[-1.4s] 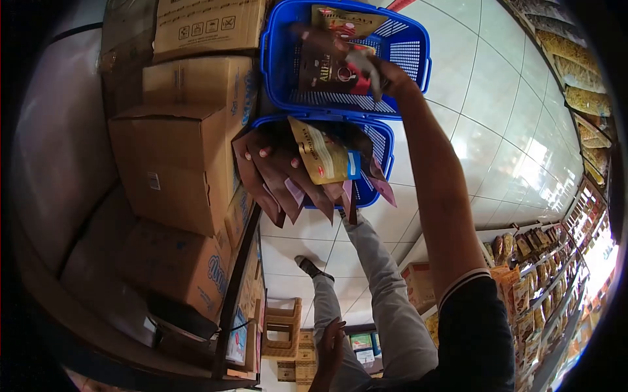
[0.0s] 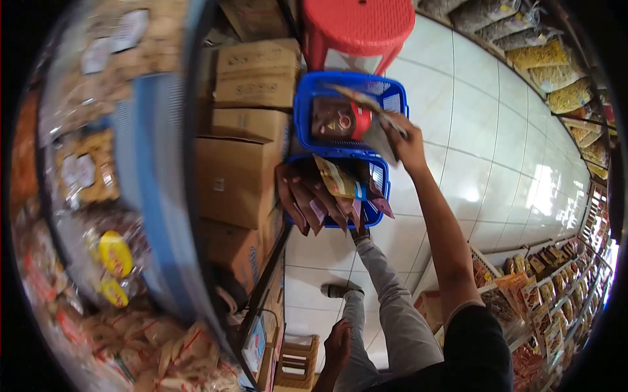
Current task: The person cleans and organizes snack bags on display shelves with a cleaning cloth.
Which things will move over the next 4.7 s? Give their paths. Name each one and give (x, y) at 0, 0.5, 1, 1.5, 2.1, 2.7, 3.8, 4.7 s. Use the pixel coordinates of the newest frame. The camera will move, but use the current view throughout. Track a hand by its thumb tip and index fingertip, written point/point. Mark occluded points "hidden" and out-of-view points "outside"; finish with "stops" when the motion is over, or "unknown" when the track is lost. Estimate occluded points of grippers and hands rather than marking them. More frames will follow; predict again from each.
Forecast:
gold and brown Choco Lava pouch: (361, 101) outside outside outside outside outside outside outside
gray cleaning cloth: (381, 140) outside hidden hidden outside hidden hidden outside
left hand: (348, 330)/(345, 319) outside outside outside outside unknown
right hand: (387, 126)/(384, 117) outside unknown

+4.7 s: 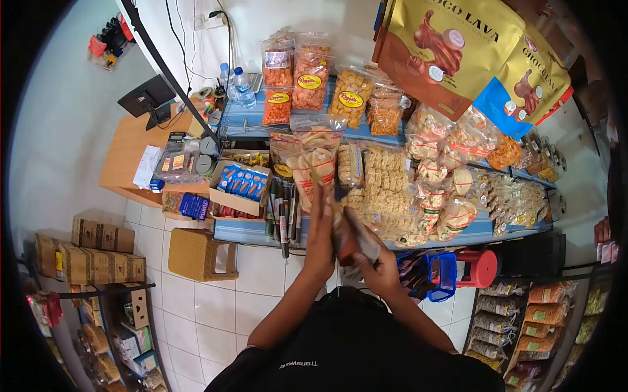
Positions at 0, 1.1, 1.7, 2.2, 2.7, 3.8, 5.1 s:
gold and brown Choco Lava pouch: (341, 227) (343, 212) (329, 257) (362, 181) (458, 40) (449, 45) hidden
gray cleaning cloth: (361, 240) (361, 246) (347, 234) (390, 214) (453, 143) (431, 173) (446, 284)
left hand: (327, 213)/(323, 195) (296, 229)/(342, 214) (342, 237)/(368, 228) (351, 155)/(347, 125) (415, 16)/outside (379, 78)/(361, 48) (456, 292)/(454, 285)
right hand: (354, 256)/(356, 234) (353, 272)/(340, 242) (332, 259)/(318, 230) (369, 260)/(392, 203) (465, 117)/(462, 100) (441, 177)/(433, 166) (443, 292)/(442, 284)

